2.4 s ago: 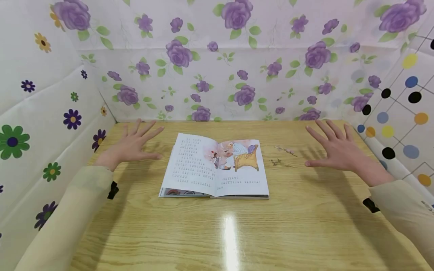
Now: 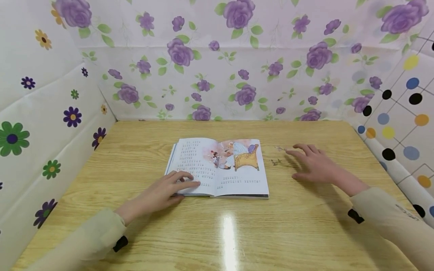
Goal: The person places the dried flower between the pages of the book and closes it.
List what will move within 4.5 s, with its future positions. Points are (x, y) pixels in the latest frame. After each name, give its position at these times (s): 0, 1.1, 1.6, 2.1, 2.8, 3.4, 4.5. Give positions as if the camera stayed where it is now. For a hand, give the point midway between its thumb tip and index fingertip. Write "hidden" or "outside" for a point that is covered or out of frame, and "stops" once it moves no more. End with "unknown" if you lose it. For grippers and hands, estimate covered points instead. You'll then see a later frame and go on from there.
small green dried flower sprig: (279, 163) (279, 163) (279, 163) (279, 163) (277, 164) (271, 152) (233, 143)
left hand: (190, 189) (185, 189) (175, 190) (172, 190) stops
right hand: (285, 162) (284, 166) (284, 165) (284, 164) (283, 164) (275, 151) (238, 142)

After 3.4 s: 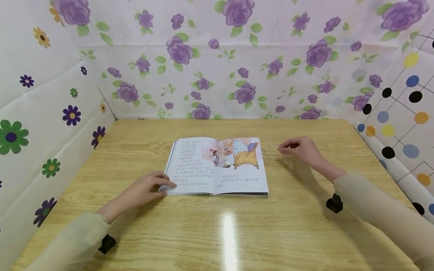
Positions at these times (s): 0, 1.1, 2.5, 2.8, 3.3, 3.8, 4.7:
small green dried flower sprig: (271, 151) (233, 141) (226, 157) (225, 159) (225, 160) (225, 160) (228, 163)
right hand: (275, 149) (237, 141) (231, 156) stops

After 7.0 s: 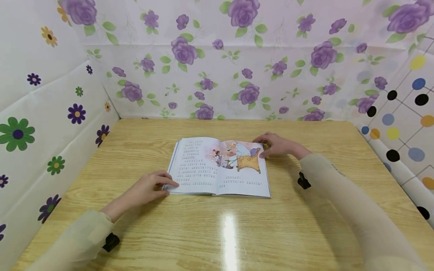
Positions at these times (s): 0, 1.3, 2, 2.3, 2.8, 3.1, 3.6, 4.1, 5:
right hand: (253, 148) (253, 148) (254, 146) (256, 147) (252, 136) (241, 128) (212, 121) (191, 125) (178, 142)

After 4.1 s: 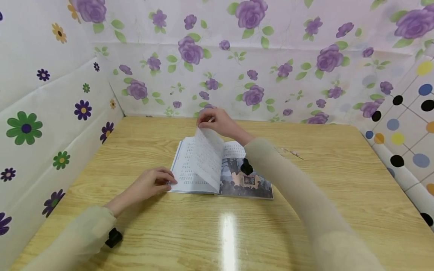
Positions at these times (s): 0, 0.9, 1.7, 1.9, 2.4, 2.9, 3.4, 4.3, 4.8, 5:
right hand: (196, 124) (182, 141) (183, 149) (183, 150) (182, 150) (182, 150) (182, 150) (219, 123) (256, 129) (266, 134)

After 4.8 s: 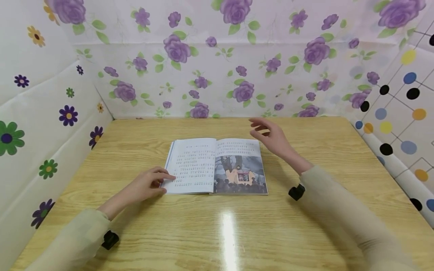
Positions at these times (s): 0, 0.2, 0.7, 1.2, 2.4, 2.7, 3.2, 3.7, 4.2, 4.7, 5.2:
pink dried flower sprig: (285, 147) (285, 147) (285, 147) (285, 147) (285, 148) (284, 149) (285, 150) (284, 144) (275, 141) (260, 142) (245, 144)
right hand: (247, 126) (257, 131) (277, 140) (287, 145) (290, 152) (290, 152) (290, 152) (290, 147) (281, 141) (267, 140) (253, 142)

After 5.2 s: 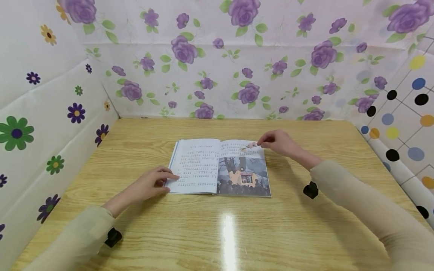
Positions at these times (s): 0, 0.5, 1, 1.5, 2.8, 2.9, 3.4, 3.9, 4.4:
pink dried flower sprig: (250, 146) (239, 148) (235, 150) (232, 154) (228, 159) stops
right hand: (257, 144) (246, 146) (242, 147) (239, 151) (234, 157) stops

